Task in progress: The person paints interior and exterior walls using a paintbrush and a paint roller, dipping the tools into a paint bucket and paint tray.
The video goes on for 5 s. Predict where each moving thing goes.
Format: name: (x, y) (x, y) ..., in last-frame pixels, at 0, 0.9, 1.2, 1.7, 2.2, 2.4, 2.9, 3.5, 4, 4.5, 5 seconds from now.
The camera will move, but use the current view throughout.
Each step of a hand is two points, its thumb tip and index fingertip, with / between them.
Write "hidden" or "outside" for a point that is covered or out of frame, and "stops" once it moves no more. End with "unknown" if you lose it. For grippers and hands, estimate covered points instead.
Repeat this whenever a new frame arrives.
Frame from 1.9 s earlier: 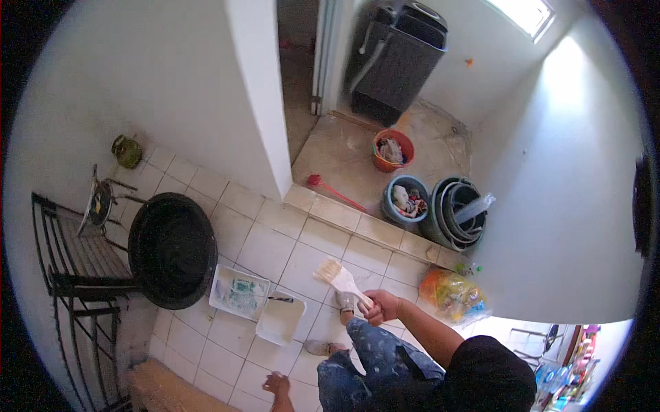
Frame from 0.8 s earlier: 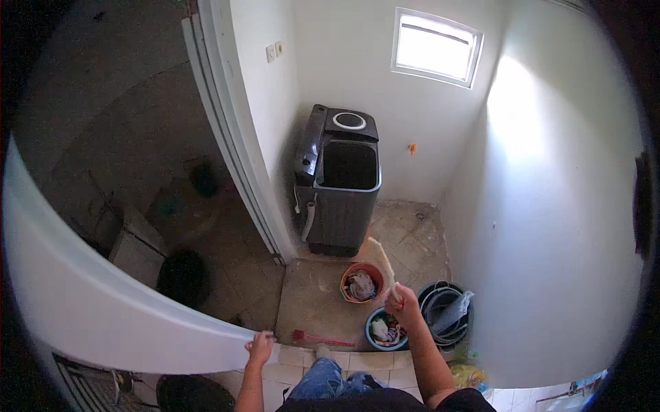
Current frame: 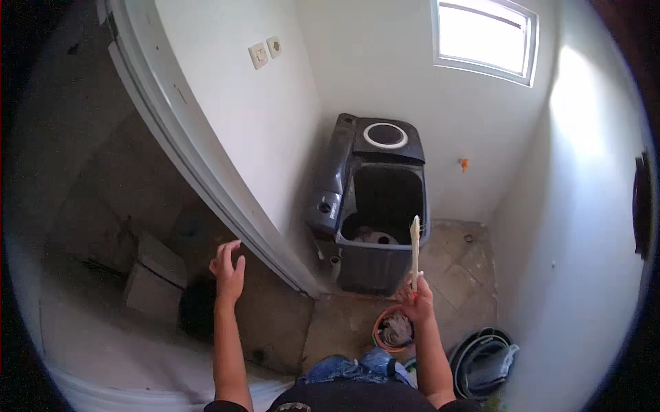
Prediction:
white paintbrush: (416, 250) (314, 134) (290, 105) (273, 87) (273, 85) (280, 81) (278, 82) (284, 94) (277, 89) (275, 91) (299, 56)
left hand: (244, 263)/(241, 248) (248, 157)/(252, 152) (248, 158)/(251, 155) (246, 168)/(247, 167) (249, 169)/(247, 169) stops
right hand: (422, 276)/(410, 283) (324, 145)/(320, 153) (302, 115)/(302, 120) (286, 95)/(288, 97) (288, 91)/(289, 92) (292, 88)/(293, 92) (293, 89)/(293, 91) (297, 100)/(296, 98) (290, 96)/(291, 95) (291, 96)/(292, 95) (314, 62)/(313, 58)

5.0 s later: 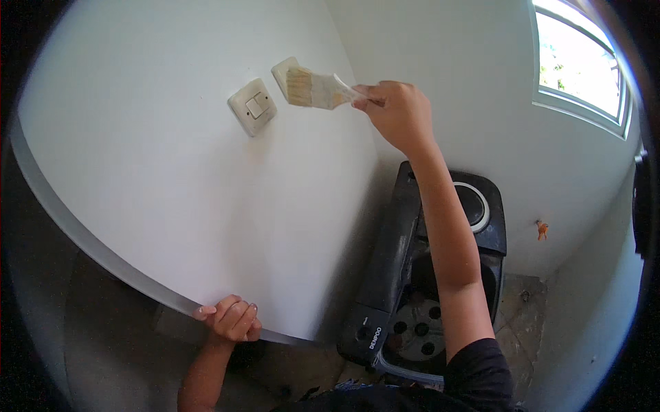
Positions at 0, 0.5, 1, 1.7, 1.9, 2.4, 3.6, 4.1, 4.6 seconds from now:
white paintbrush: (329, 92) (298, 99) (314, 85) (299, 71) (291, 86) (306, 111) (248, 66) (245, 56) (253, 62)
right hand: (357, 104)/(355, 93) (328, 105)/(325, 98) (346, 93)/(341, 87) (334, 83)/(330, 76) (332, 96)/(324, 88) (339, 118)/(330, 107) (285, 54)/(278, 46) (285, 41)/(281, 35) (291, 54)/(279, 46)

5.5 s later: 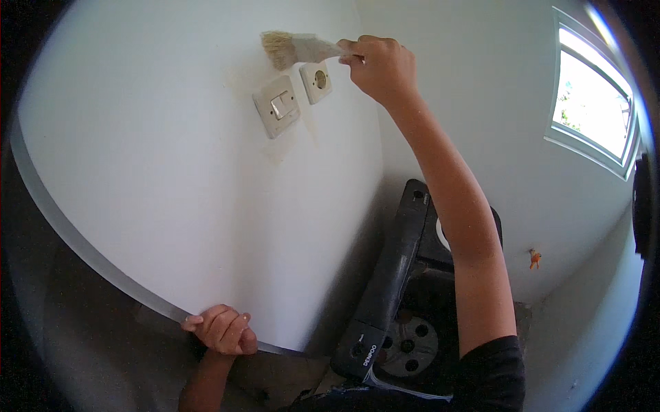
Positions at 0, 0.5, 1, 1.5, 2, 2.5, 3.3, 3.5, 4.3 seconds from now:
white paintbrush: (311, 49) (279, 35) (270, 114) (301, 183) (274, 141) (317, 191) (307, 183) (322, 200) (328, 143)
right hand: (348, 56)/(339, 48) (329, 59)/(327, 41) (306, 143)/(306, 122) (340, 191)/(341, 181) (312, 152)/(318, 150) (346, 191)/(346, 196) (330, 187)/(321, 205) (347, 203)/(343, 217) (350, 158)/(353, 157)

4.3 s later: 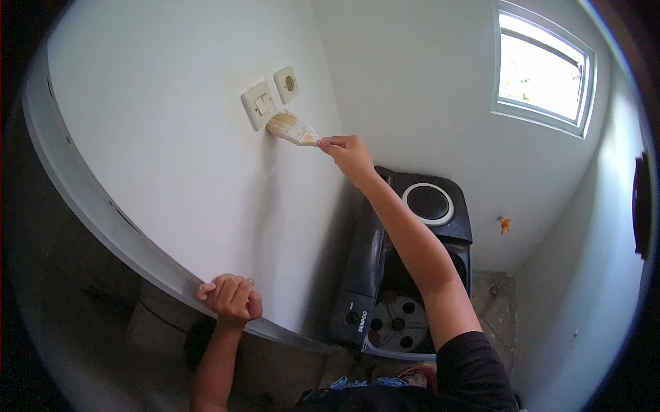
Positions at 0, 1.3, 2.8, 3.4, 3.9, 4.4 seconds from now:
white paintbrush: (301, 134) (290, 76) (300, 86) (309, 127) (306, 198) (247, 190)
right hand: (320, 144)/(322, 144) (267, 113)/(297, 115) (268, 139)/(304, 137) (304, 155)/(311, 177) (321, 200)/(335, 206) (274, 198)/(292, 197)

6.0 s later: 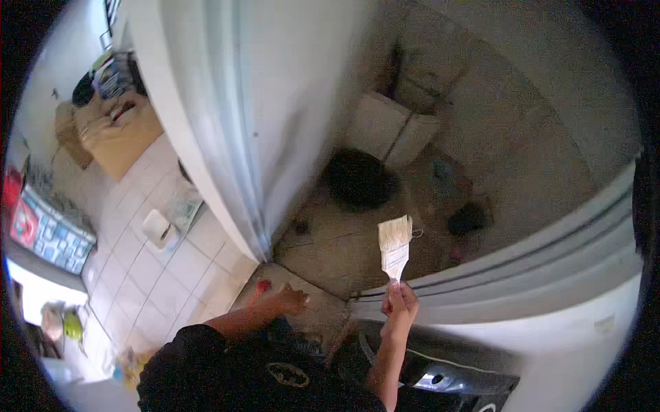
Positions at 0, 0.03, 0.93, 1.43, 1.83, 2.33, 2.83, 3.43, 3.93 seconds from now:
white paintbrush: (394, 256) (395, 259) (222, 247) (232, 245) (311, 232) (424, 289) (401, 264) (430, 288) (366, 267)
left hand: (305, 309)/(302, 301) (304, 313)/(300, 304) (252, 300)/(251, 296) (268, 302)/(273, 294) (330, 284)/(346, 259) (434, 312)/(436, 318) (412, 285)/(415, 287) (432, 311)/(432, 310) (373, 290)/(379, 283)
right hand: (391, 281)/(385, 290) (394, 284)/(388, 292) (251, 256)/(254, 266) (264, 264)/(262, 272) (326, 271)/(315, 263) (547, 341)/(558, 340) unknown

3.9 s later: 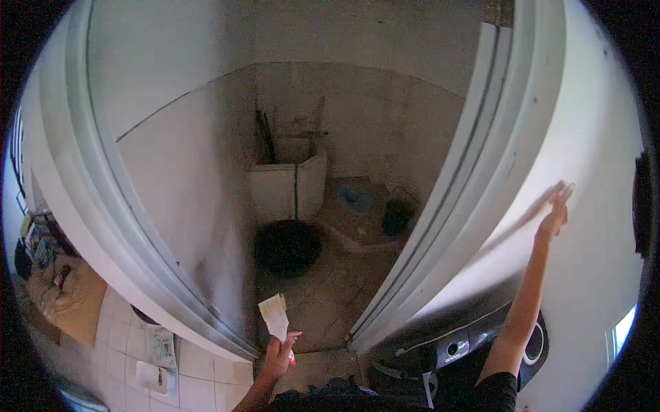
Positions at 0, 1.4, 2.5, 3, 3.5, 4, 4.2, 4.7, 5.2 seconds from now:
white paintbrush: (277, 325) (144, 401) (149, 340) (155, 355) (152, 336) (153, 353) (153, 333) (156, 351) (157, 352)
left hand: (290, 338)/(295, 331) (146, 389)/(155, 385) (150, 384)/(152, 384) stops
right hand: (560, 196)/(566, 189) (153, 395)/(154, 392) (151, 341)/(152, 340) (158, 354)/(159, 353) (154, 341)/(156, 340) (154, 351)/(156, 349) (154, 339)/(156, 337) (156, 349)/(158, 348) (158, 353)/(160, 351)

